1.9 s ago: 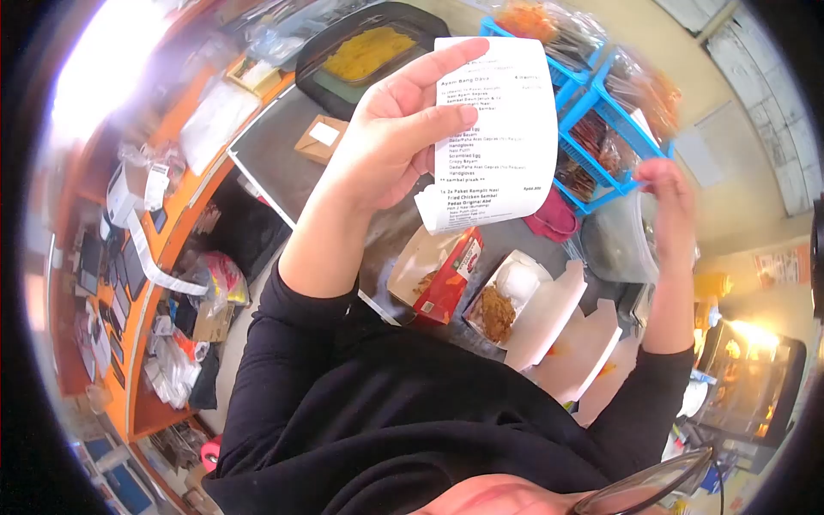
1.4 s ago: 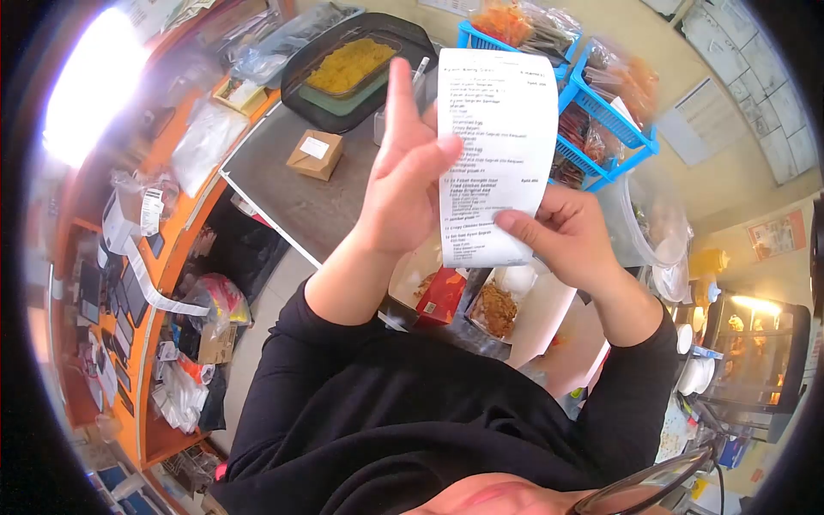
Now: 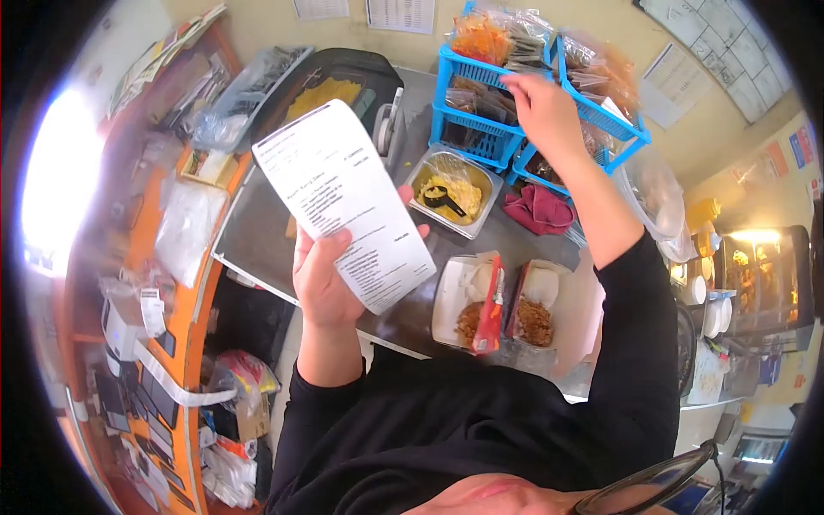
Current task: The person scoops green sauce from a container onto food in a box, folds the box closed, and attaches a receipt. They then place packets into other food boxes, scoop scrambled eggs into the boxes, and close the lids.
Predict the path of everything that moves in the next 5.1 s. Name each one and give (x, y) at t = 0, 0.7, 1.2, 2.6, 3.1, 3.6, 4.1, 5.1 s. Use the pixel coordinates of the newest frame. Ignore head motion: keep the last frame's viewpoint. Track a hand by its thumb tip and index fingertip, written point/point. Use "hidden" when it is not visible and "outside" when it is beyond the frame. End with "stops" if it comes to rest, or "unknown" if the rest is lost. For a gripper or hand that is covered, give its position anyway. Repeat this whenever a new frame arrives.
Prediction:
long white paper receipt: (345, 206) (280, 182) (279, 196) (337, 248) (312, 252) (335, 262) (333, 295) (418, 259)
orange sauce packet: hidden hidden (451, 159) (452, 318) stops
left hand: (346, 235)/(347, 164) (272, 210)/(275, 151) (278, 230)/(280, 175) (327, 251)/(336, 229) (304, 258)/(309, 237) (326, 263)/(334, 241) (321, 299)/(325, 269) (386, 274)/(391, 218)
right hand: (513, 90)/(507, 81) (488, 33)/(499, 32) (452, 127)/(451, 140) (552, 135)/(549, 133) (588, 143)/(595, 148) (594, 149)/(597, 152) (596, 145)/(595, 148) (614, 203)/(609, 206)

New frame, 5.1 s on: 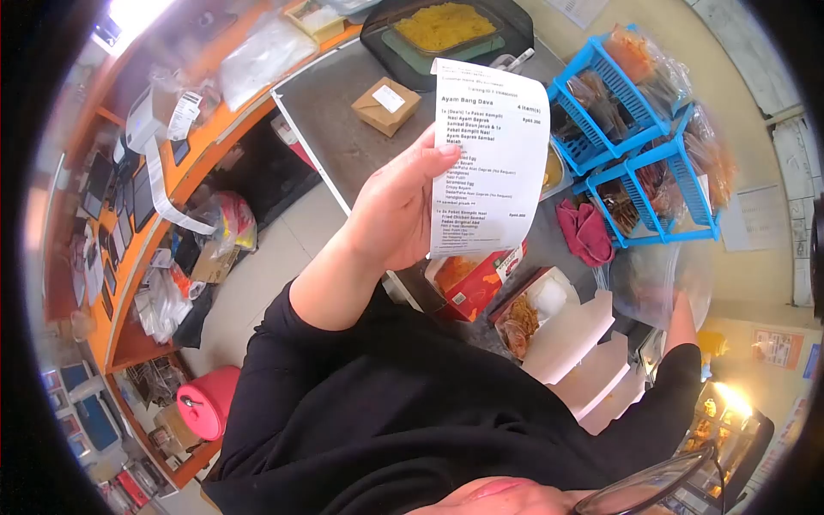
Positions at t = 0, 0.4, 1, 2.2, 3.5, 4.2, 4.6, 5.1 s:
long white paper receipt: (487, 161) (521, 179) (502, 206) (474, 212) (386, 116) (396, 171) (417, 150) (435, 127)
red cardboard meal box: (474, 279) (474, 279) (474, 279) (474, 279) (474, 279) (477, 245) (472, 256) (472, 256)
steel pan of scrambled eggs: (554, 170) (554, 170) (554, 170) (554, 170) (554, 170) (554, 170) (554, 170) (525, 150)
clear packet of green crisps: hidden hidden hidden hidden (403, 233) (443, 255) (461, 265) (461, 265)
clear packet of green crisps: hidden hidden hidden (691, 308) (530, 321) stops
left hand: (452, 148)/(483, 112) (479, 157)/(518, 127) (463, 179)/(513, 142) (424, 191)/(485, 164) (364, 95)/(387, 80) (401, 165)/(427, 148) (430, 132)/(440, 111) (487, 131)/(489, 142)
right hand: (651, 272)/(645, 273) (652, 269)/(646, 270) (648, 267)/(642, 268) (707, 306)/(714, 306) (418, 207)/(423, 192) (428, 198)/(449, 182) (524, 159)/(524, 156) (524, 153)/(524, 158)

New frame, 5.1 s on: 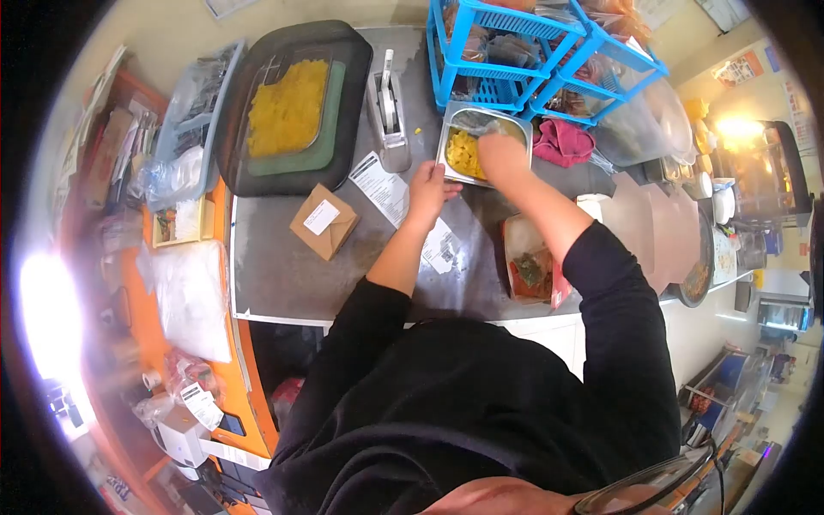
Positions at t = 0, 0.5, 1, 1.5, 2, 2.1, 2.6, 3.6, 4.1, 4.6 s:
steel pan of scrambled eggs: (484, 145) (490, 154) (492, 159) (492, 165) (490, 168) (491, 170) (487, 171) stops
black plastic scoop: (471, 163) (468, 166) (487, 164) (487, 182) (502, 190) (496, 184) (495, 188) (564, 256) (493, 192) (461, 192)
left hand: (444, 163)/(449, 166) (452, 165)/(457, 165) (456, 180)/(460, 181) (468, 191)/(470, 191) (465, 194)/(467, 197) (467, 199)/(470, 200) (463, 198)/(465, 196) (449, 202)/(451, 200) stops
right hand: (489, 150)/(489, 152) (477, 163)/(471, 162) (503, 164)/(498, 159) (501, 182)/(494, 178) (518, 195)/(515, 190) (509, 196)/(506, 193) (511, 195)/(505, 188) (560, 293)/(564, 274) (516, 221)/(510, 202) (477, 195)/(468, 191)

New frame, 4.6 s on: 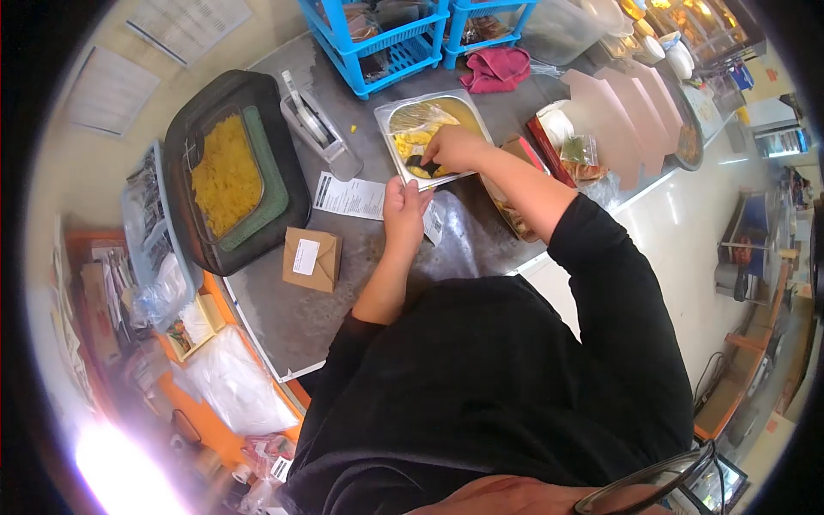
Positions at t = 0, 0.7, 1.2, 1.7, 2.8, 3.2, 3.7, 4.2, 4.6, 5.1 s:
steel pan of scrambled eggs: (433, 138) (440, 138) (443, 138) (439, 138) (448, 143) (440, 137) (446, 137) (453, 132) (459, 130) (448, 139)
black plastic scoop: (422, 164) (522, 113) (591, 129) (468, 147) (430, 169) (459, 149) (627, 101) (637, 133) (646, 122) (446, 143)
left hand: (411, 180)/(413, 175) (415, 181)/(418, 176) (416, 181)/(416, 177) (421, 183)/(423, 180) (430, 192)/(432, 184) (420, 183)/(421, 178) (412, 186)/(409, 179) (407, 183)/(403, 179) (414, 180)/(412, 176) (430, 187)/(430, 185)
right hand: (437, 160)/(426, 161) (547, 123)/(536, 113) (600, 152)/(596, 139) (496, 153)/(488, 139) (438, 168)/(433, 166) (475, 149)/(463, 143) (644, 118)/(633, 105) (642, 145)/(640, 139) (650, 145)/(651, 135) (466, 165)/(457, 159)

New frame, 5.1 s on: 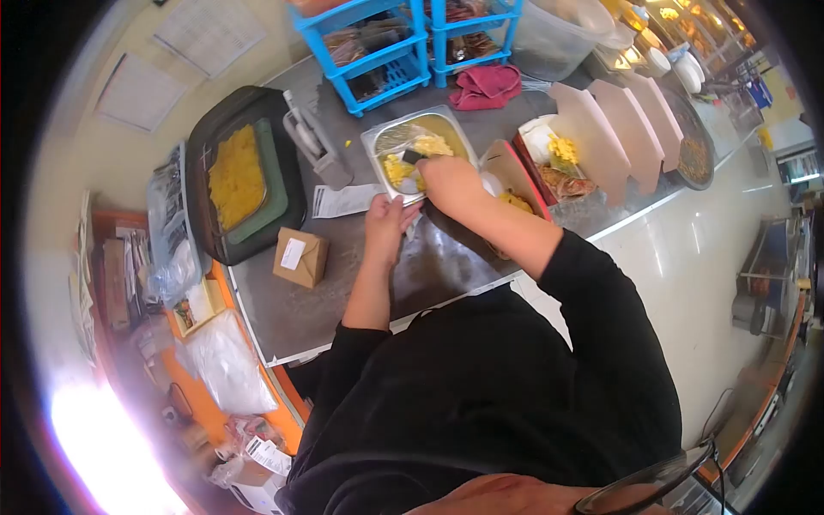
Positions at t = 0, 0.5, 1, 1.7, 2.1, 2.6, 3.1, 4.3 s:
steel pan of scrambled eggs: (420, 153) (416, 157) (432, 166) (424, 154) stops
black plastic scoop: (413, 157) (414, 171) (415, 183) (469, 139) (671, 115) (649, 135) (664, 132) (452, 158)
left hand: (400, 197)/(401, 195) (396, 202)/(398, 201) (409, 213)/(410, 206) (390, 196)/(393, 194) (382, 198)/(374, 200) (413, 171)/(382, 181) (393, 196)/(368, 201) (372, 190)/(362, 183)
right hand: (430, 177)/(424, 172) (411, 172)/(413, 170) (421, 188)/(418, 185) (488, 146)/(480, 137) (685, 129)/(679, 120) (666, 154)/(662, 146) (680, 148)/(678, 140) (473, 129)/(473, 122)

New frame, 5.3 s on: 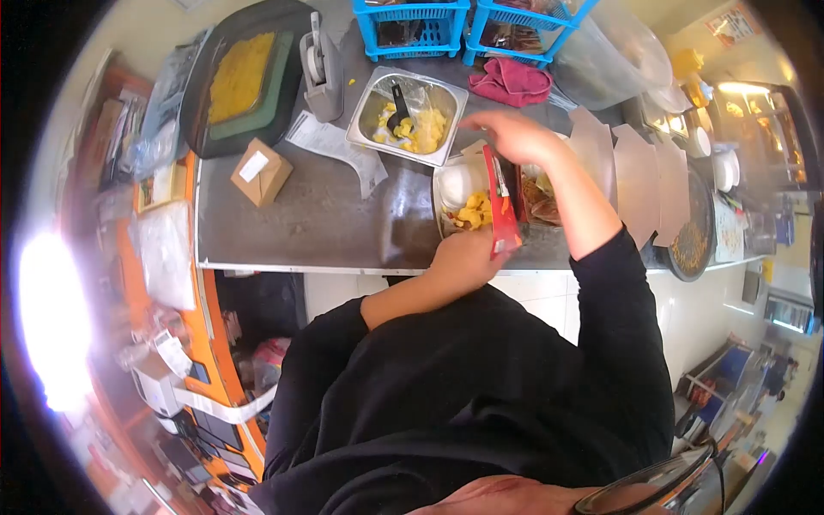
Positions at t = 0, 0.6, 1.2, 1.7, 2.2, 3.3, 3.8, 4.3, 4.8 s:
red cardboard meal box: (474, 200) (438, 237) stops
left hand: (509, 255)/(494, 243) (397, 288)/(391, 280) (379, 248)/(373, 271) (402, 267)/(384, 274) (392, 274)/(393, 272) (383, 258)/(380, 249) (401, 250)/(388, 232) (390, 248)/(387, 241) (433, 233)/(426, 205)
right hand: (488, 138)/(468, 120) (502, 267)/(498, 243) (502, 236)/(502, 233) (481, 247)/(489, 239) (506, 224)/(498, 220) (495, 230)/(498, 228) (474, 241)/(486, 231) (480, 227)/(484, 231) (452, 222)/(452, 200)

